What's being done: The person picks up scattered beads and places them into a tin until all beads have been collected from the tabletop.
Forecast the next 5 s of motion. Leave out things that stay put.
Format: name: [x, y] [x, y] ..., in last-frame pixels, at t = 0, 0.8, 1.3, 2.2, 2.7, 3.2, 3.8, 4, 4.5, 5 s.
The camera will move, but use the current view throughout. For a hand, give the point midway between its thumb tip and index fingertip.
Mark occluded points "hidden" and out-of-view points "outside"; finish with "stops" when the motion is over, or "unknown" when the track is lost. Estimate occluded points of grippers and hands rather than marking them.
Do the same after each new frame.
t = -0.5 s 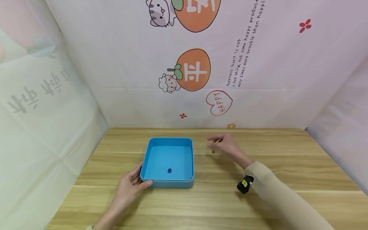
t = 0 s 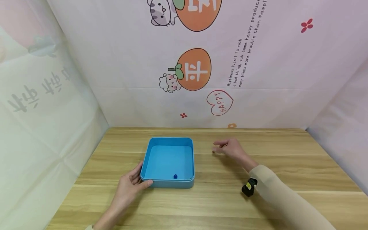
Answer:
small translucent gray bead: [213, 151] [213, 153] [213, 152] [213, 150] [209, 148] [206, 145] [201, 143] [198, 142] [189, 142] [180, 144]
right hand: [217, 147] [217, 152] [217, 152] [217, 150] [214, 149] [210, 147] [205, 145] [203, 145] [193, 144] [184, 146]

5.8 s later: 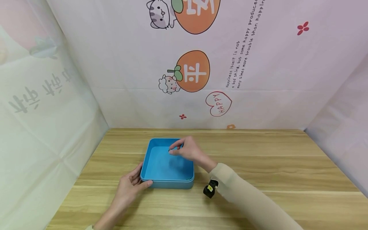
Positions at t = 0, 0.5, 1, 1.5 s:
small translucent gray bead: [168, 151] [166, 153] [165, 156] [166, 161]

